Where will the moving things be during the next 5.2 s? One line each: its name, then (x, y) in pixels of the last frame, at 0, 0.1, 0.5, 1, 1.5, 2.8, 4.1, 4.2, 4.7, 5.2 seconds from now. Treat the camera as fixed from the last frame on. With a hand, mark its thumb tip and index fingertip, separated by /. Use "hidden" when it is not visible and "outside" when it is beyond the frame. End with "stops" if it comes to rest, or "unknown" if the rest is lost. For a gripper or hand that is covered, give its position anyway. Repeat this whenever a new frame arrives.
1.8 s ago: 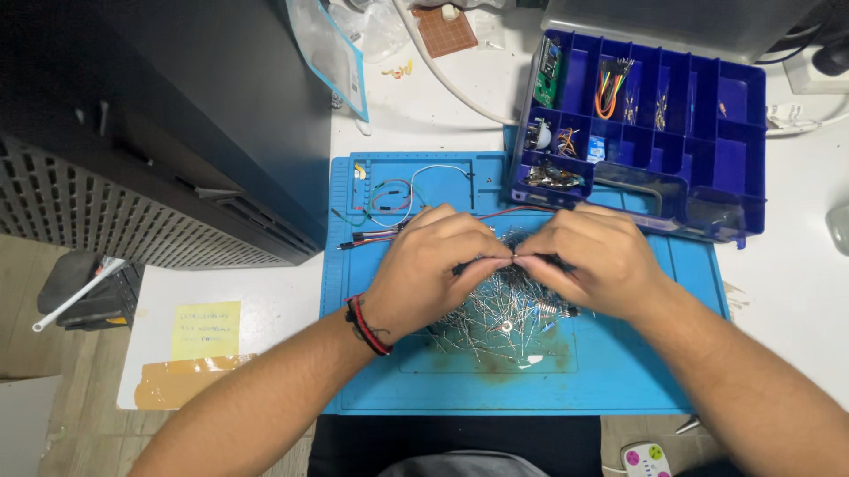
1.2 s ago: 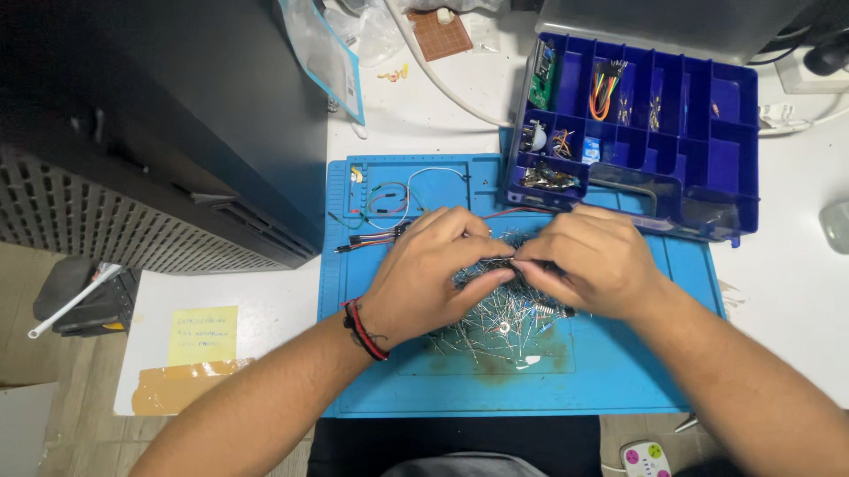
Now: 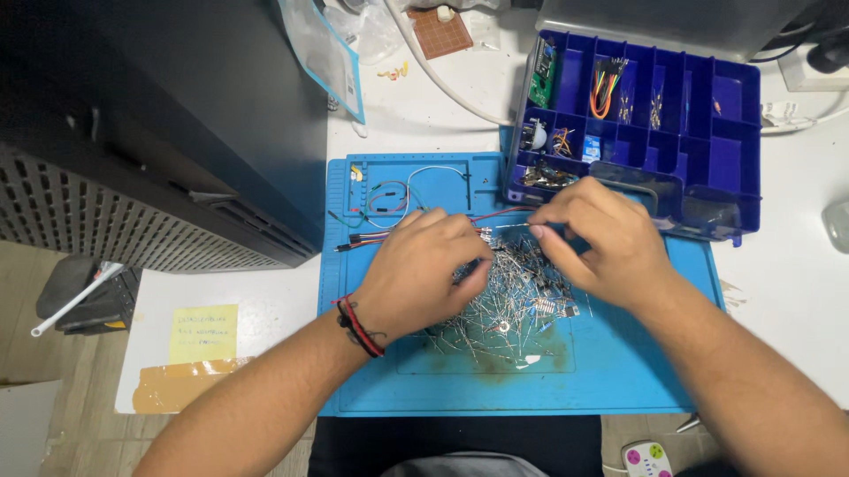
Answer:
small component with thin wire leads: (511, 227) (510, 227) (510, 252) (509, 255) (508, 255) (510, 246) (507, 259) stops
left hand: (488, 265)/(481, 264) (486, 253)/(485, 254) (489, 249)/(494, 245) (498, 259)/(503, 252) (494, 256)/(500, 253) (497, 254)/(501, 244) (500, 260)/(500, 259) (498, 262)/(497, 261) (496, 259)/(492, 259) (503, 269)/(502, 261)
right hand: (532, 223)/(530, 220) (529, 226)/(528, 224) (514, 255)/(517, 250) (514, 254)/(512, 253) (518, 254)/(516, 258) (521, 246)/(518, 219) (515, 251)/(512, 251) (514, 251)/(514, 255) (534, 246)/(532, 249) (516, 258)/(511, 256)

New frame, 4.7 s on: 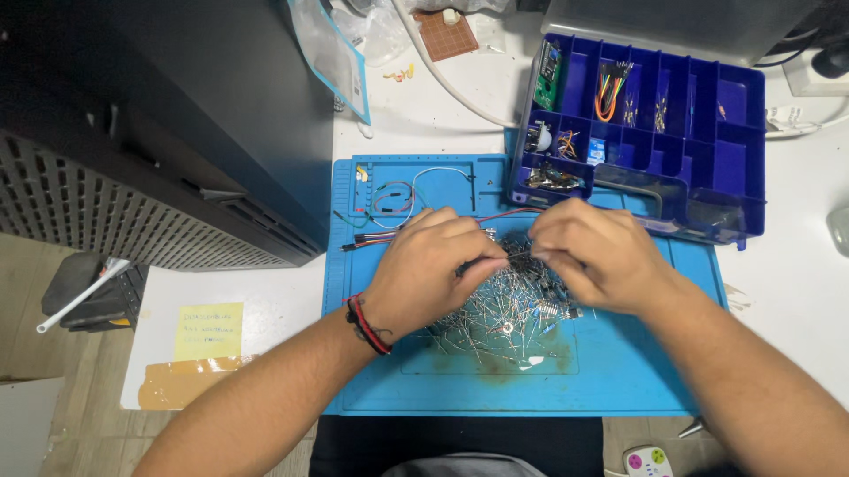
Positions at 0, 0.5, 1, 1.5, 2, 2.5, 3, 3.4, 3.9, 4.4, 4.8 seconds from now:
small component with thin wire leads: (512, 257) (513, 264) (514, 269) (513, 264) (515, 261) (517, 259) (518, 257) (516, 255) (515, 247) (637, 124) hidden
left hand: (501, 261)/(497, 260) (507, 270)/(507, 262) (508, 271)/(509, 268) (503, 269)/(502, 268) (502, 264)/(506, 263) (503, 267)/(509, 261) (505, 266)/(513, 257) (504, 263)/(511, 257) (508, 260)/(516, 253) (494, 238)/(501, 230) (491, 237)/(500, 224)
right hand: (538, 248)/(536, 251) (520, 259)/(516, 257) (522, 261)/(519, 265) (522, 260)/(522, 258) (526, 249)/(524, 255) (530, 247)/(523, 253) (527, 251)/(523, 244) (526, 248)/(517, 244) (506, 278)/(508, 216) (605, 154)/(672, 81) (638, 116)/(685, 51)

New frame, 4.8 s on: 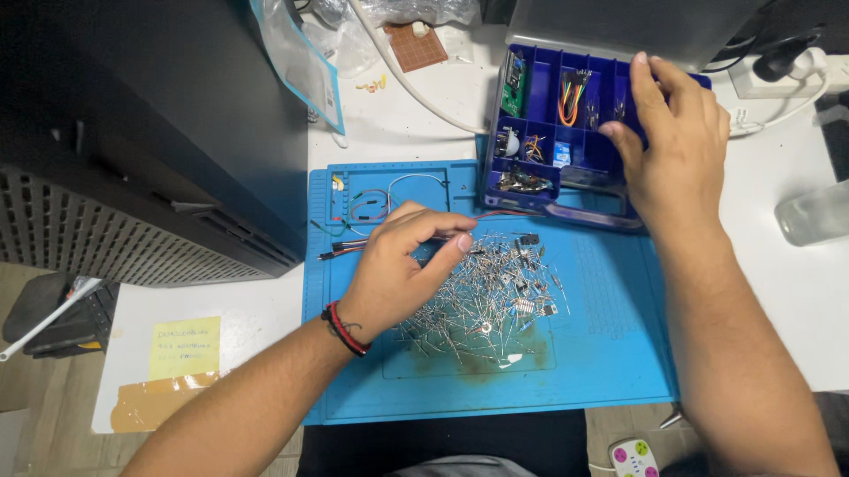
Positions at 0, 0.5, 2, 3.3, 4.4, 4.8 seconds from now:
red jumper wire: hidden hidden (542, 177) (561, 214) (492, 249) (534, 257)
left hand: (466, 239)/(474, 226) (464, 264)/(468, 259) (484, 267)/(462, 179) (495, 293)/(510, 221) (446, 223)/(470, 209) (505, 319)/(525, 320)
right hand: (599, 121)/(637, 59) (525, 231)/(537, 218) (566, 308)/(580, 301) (629, 139)/(634, 140) (552, 302)/(559, 313) (562, 195)/(561, 200)

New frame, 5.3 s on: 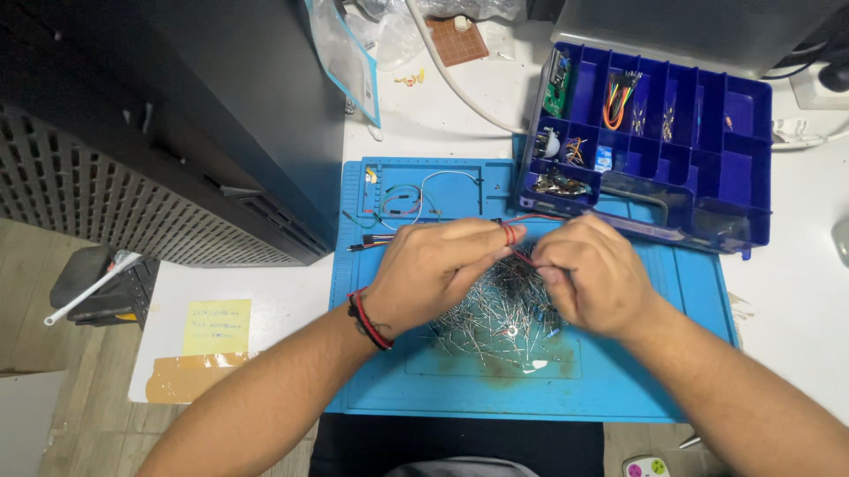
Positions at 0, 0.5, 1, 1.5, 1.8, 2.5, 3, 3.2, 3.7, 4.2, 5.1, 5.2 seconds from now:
red jumper wire: (512, 238) (522, 273) (526, 267) (521, 262) (519, 258) (521, 253) (519, 250) (519, 250) (526, 258) (518, 250) stops
left hand: (503, 250)/(523, 236) (513, 279)/(526, 284) (519, 280)/(533, 261) (516, 269)/(524, 256) (513, 267)/(522, 247) (508, 261)/(517, 250) (509, 254)/(513, 241) (511, 256)/(515, 237) (512, 256)/(522, 245) (508, 253)/(516, 239) (507, 254)/(513, 248) (511, 261)/(513, 251)
right hand: (541, 272)/(537, 260) (525, 274)/(523, 261) (532, 261)/(535, 260) (526, 259)/(532, 259) (526, 260)/(531, 260) (531, 239)/(531, 230) (525, 252)/(531, 247) (526, 260)/(527, 259) (525, 276)/(532, 255) (535, 247)/(528, 245) (524, 247)/(518, 247) (530, 243)/(525, 245)

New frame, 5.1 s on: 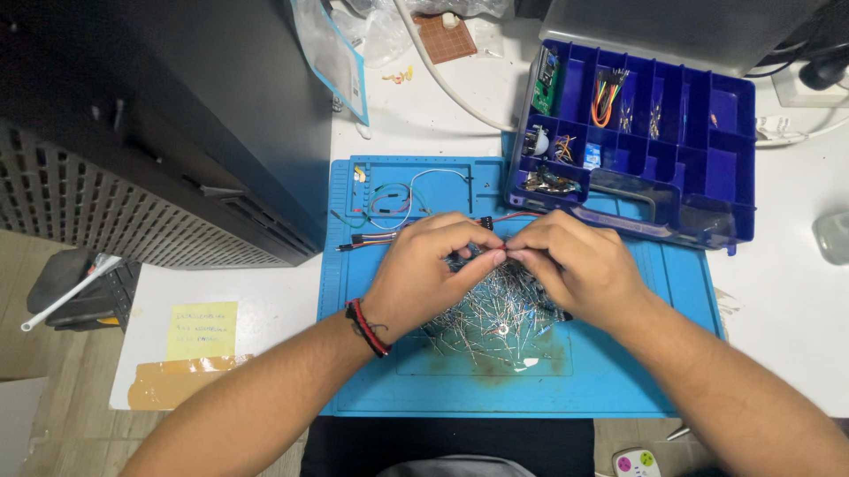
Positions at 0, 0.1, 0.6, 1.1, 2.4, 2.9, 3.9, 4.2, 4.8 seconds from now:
red jumper wire: (507, 249) (511, 250) (509, 255) (512, 250) (560, 150) (562, 149) (561, 149) (561, 148) hidden
left hand: (496, 251)/(502, 246) (501, 259)/(502, 249) (506, 272)/(501, 266) (507, 266)/(502, 264) (502, 257)/(505, 245) (503, 261)/(503, 265) stops
right hand: (514, 245)/(507, 244) (519, 240)/(514, 243) (518, 242)/(513, 246) (528, 235)/(513, 237) (575, 150)/(571, 143) (594, 163)/(564, 148) (564, 154)/(562, 142) (563, 143)/(568, 142) (572, 147)/(567, 149)

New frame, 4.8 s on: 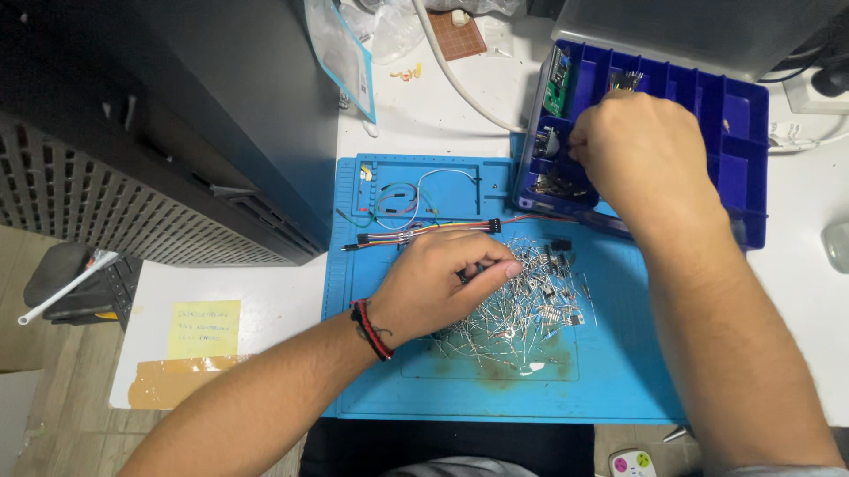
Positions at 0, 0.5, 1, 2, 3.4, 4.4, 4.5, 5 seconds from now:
blue jumper wire: (435, 213) (435, 213) (435, 213) (435, 213) (437, 223) (471, 211) (486, 221) (517, 240)
left hand: (516, 269)/(514, 271) (517, 271)/(513, 273) (518, 274)/(513, 275) (518, 271)/(513, 273) (385, 214)/(407, 215) (458, 197)/(460, 195) (467, 213)/(476, 208) (504, 250)/(509, 242)
right hand: (583, 150)/(578, 152) (578, 160)/(588, 124) (583, 162)/(587, 138) (586, 156)/(583, 167) (583, 223)/(575, 220) (563, 232)/(561, 216) (542, 243)/(539, 233) (552, 246)/(530, 243)

